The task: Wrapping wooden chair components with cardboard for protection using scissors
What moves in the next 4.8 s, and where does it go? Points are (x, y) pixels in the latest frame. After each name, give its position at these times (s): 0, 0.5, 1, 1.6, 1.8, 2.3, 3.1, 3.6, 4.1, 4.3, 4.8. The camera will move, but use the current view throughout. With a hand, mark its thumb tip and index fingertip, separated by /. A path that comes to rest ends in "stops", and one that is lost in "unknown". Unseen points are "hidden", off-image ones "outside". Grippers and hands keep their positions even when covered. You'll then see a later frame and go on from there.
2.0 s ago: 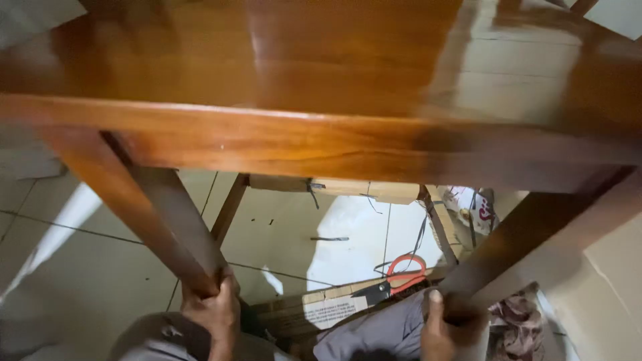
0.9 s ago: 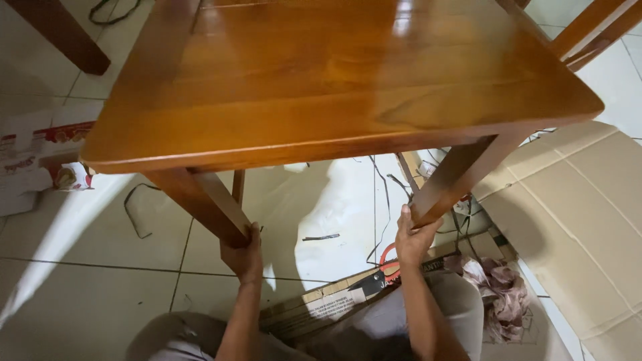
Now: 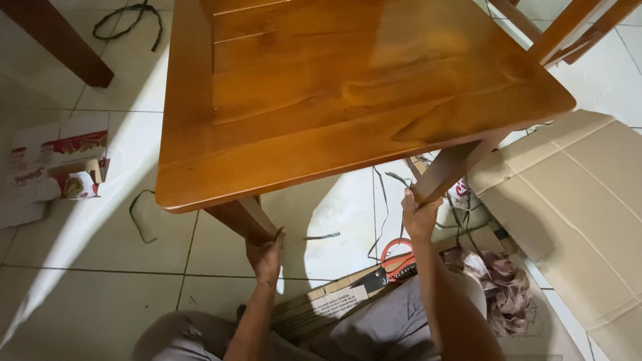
varnished wooden chair: (351, 85) (353, 79) (355, 68) (356, 123) (356, 123) (356, 123) (356, 123) (332, 100) (309, 84) (292, 70) (276, 63)
left hand: (282, 228)/(264, 233) (280, 244)/(271, 231) (283, 244)/(265, 228) (248, 358)/(250, 352) outside (233, 358)/(229, 336) (312, 252)/(303, 251) (248, 261)/(237, 254) (179, 227)/(163, 221) (177, 168)/(176, 165) (183, 182)/(191, 186)
right hand: (407, 190)/(430, 195) (409, 193)/(434, 193) (402, 202)/(425, 197) (359, 242)/(370, 248) (358, 255)/(361, 251) (453, 249)/(444, 239) (452, 199)/(467, 182) (452, 186)/(462, 178) (401, 200)/(419, 201) (372, 183)/(386, 177) (385, 165)/(403, 163)

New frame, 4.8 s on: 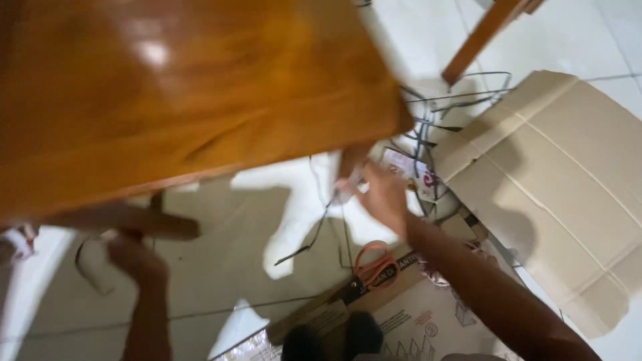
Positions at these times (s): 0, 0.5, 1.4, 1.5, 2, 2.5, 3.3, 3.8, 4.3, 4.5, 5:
varnished wooden chair: (191, 85) (288, 52) (242, 99) stops
flattened red-and-white carton with brown inside: outside outside outside outside outside outside outside (133, 194) (168, 220) (189, 220) (216, 234)
small torn carton scrap, printed on one side: (15, 244) (15, 244) (15, 244) (15, 244) outside (97, 248) (97, 248) (154, 268) hidden hidden hidden
left hand: (122, 230)/(133, 233) (277, 217)/(255, 200) (127, 267)/(132, 261) (113, 272)/(119, 266) (10, 264)/(4, 257) (94, 261)/(102, 262) (45, 255)/outside (156, 299)/(154, 300) (108, 228)/(128, 219) (140, 230)/(150, 220) (168, 220)/(180, 230)
right hand: (338, 184)/(357, 177) (392, 102)/(399, 102) (233, 267)/(230, 265) (212, 260)/(212, 259) (158, 267)/(162, 262) (141, 255)/(143, 251) (149, 242)/(157, 236) (156, 215)/(157, 208) (210, 238)/(215, 228) (201, 239)/(235, 225) (249, 233)/(261, 236)

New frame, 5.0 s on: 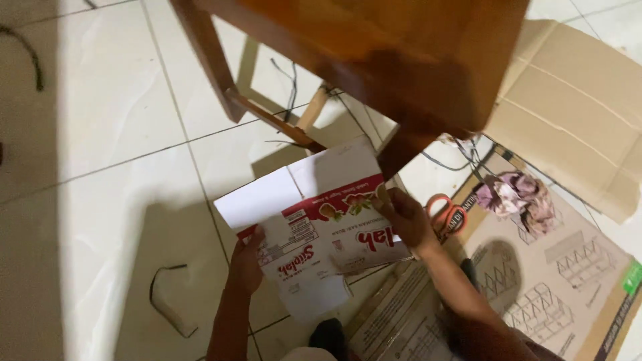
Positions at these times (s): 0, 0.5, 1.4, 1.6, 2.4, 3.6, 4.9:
flattened red-and-white carton with brown inside: (319, 219) (328, 241) (317, 230) (319, 235) (282, 256) (248, 284) (248, 273)
left hand: (270, 216)/(272, 228) (275, 252)/(283, 249) (218, 277)/(207, 255) (300, 281)/(266, 246) (191, 285)/(191, 286) (278, 251)/(258, 231) (269, 232)/(262, 219)
right hand: (370, 202)/(373, 205) (373, 210)/(376, 213) (367, 261)/(351, 266) (360, 259)/(353, 265) (373, 249)/(369, 253) (304, 219)/(298, 202) (309, 212)/(311, 218)

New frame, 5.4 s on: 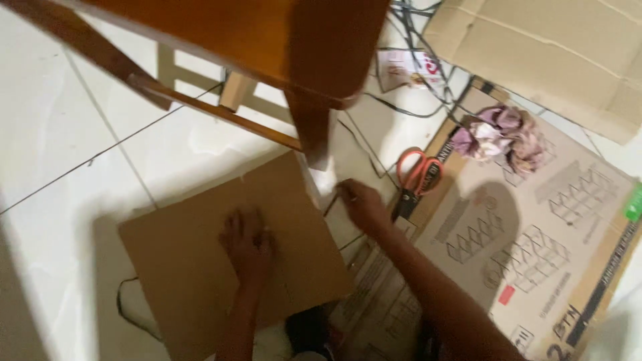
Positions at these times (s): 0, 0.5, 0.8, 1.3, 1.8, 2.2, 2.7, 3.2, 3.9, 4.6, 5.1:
red-handled scissors: (413, 183) (414, 182) (426, 192) (404, 208) (443, 256) (586, 201) (622, 221) (594, 252) (523, 263) (533, 260) (520, 254)
flattened red-and-white carton with brown inside: (236, 256) (240, 249) (255, 241) (303, 247) (337, 271) (488, 192) (514, 173) (512, 162) (500, 164) (511, 177) (497, 175)
left hand: (265, 227)/(254, 209) (331, 292)/(323, 256) (336, 267)/(347, 243) (381, 252)/(382, 224) (453, 316)/(461, 295) (500, 324)/(532, 295) (527, 233)/(504, 235) (502, 204)/(497, 199) (500, 216)/(489, 223) (523, 231)/(502, 223) (504, 226)/(493, 229)
right hand: (347, 189)/(342, 182) (449, 159)/(438, 157) (458, 177)/(460, 187) (404, 218)/(403, 212) (434, 251)/(437, 259) (567, 207)/(571, 203) (593, 219)/(598, 216) (598, 258)/(573, 248) (527, 270)/(496, 261) (528, 268)/(499, 256) (528, 258)/(504, 241)

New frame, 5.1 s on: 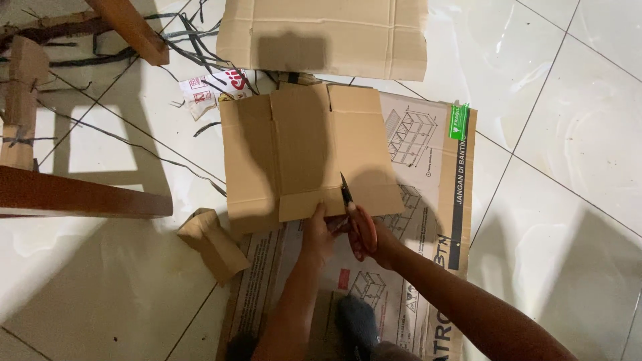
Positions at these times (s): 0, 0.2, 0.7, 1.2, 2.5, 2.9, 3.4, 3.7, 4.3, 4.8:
red-handled scissors: (355, 216) (355, 218) (357, 223) (355, 216) (353, 200) (349, 199) (349, 200) (335, 193) (335, 187) (326, 178)
flattened red-and-white carton with brown inside: (309, 155) (309, 156) (308, 153) (310, 156) (309, 163) (304, 170) (300, 163) (267, 136) (290, 162) (266, 154)
left hand: (329, 198)/(334, 202) (329, 200)/(333, 207) (323, 201)/(330, 207) (322, 201)/(331, 209) (331, 213)/(331, 217) (325, 213)/(325, 216) (306, 221)/(302, 215) (301, 217)/(299, 209) (294, 201)/(295, 201) (293, 194)/(297, 195)
right hand: (357, 217)/(344, 209) (357, 216)/(345, 210) (362, 215)/(351, 211) (353, 212)/(346, 212) (349, 191)/(346, 210) (340, 226)/(348, 191) (350, 187)/(341, 219) (341, 194)/(332, 200) (352, 196)/(327, 178) (329, 171)/(321, 196)

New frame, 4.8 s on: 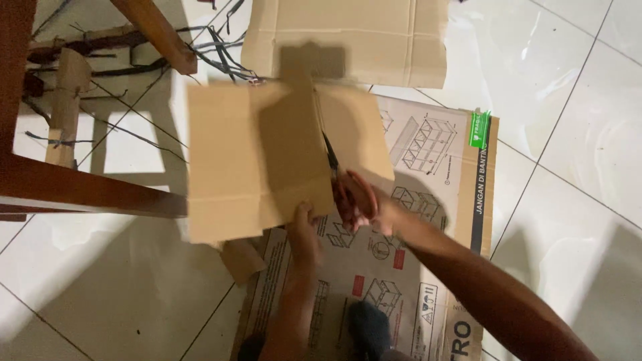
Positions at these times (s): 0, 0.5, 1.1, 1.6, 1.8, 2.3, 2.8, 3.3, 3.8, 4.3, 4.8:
red-handled scissors: (343, 183) (348, 202) (347, 198) (348, 192) (347, 193) (350, 189) (358, 186) (359, 186) (360, 184) (357, 175) (352, 176)
flattened red-and-white carton with brown inside: (286, 158) (302, 180) (299, 185) (306, 186) (310, 190) (313, 193) (315, 195) (319, 199) (323, 201) (305, 193) (304, 197)
left hand: (311, 198)/(314, 199) (323, 210)/(325, 217) (324, 222)/(326, 225) (330, 235)/(324, 242) (333, 238)/(332, 246) (336, 241)/(334, 238) (341, 242)/(336, 234) (344, 244)/(334, 234) (346, 250)/(333, 240) (351, 257)/(333, 247) (335, 249)/(329, 241)
right hand: (346, 176)/(338, 200) (341, 204)/(339, 219) (339, 204)/(334, 210) (356, 216)/(340, 178) (336, 183)/(334, 197) (348, 199)/(335, 181) (349, 175)/(347, 195) (351, 170)/(347, 193) (351, 169)/(358, 195) (351, 163)/(341, 179) (350, 171)/(347, 182)

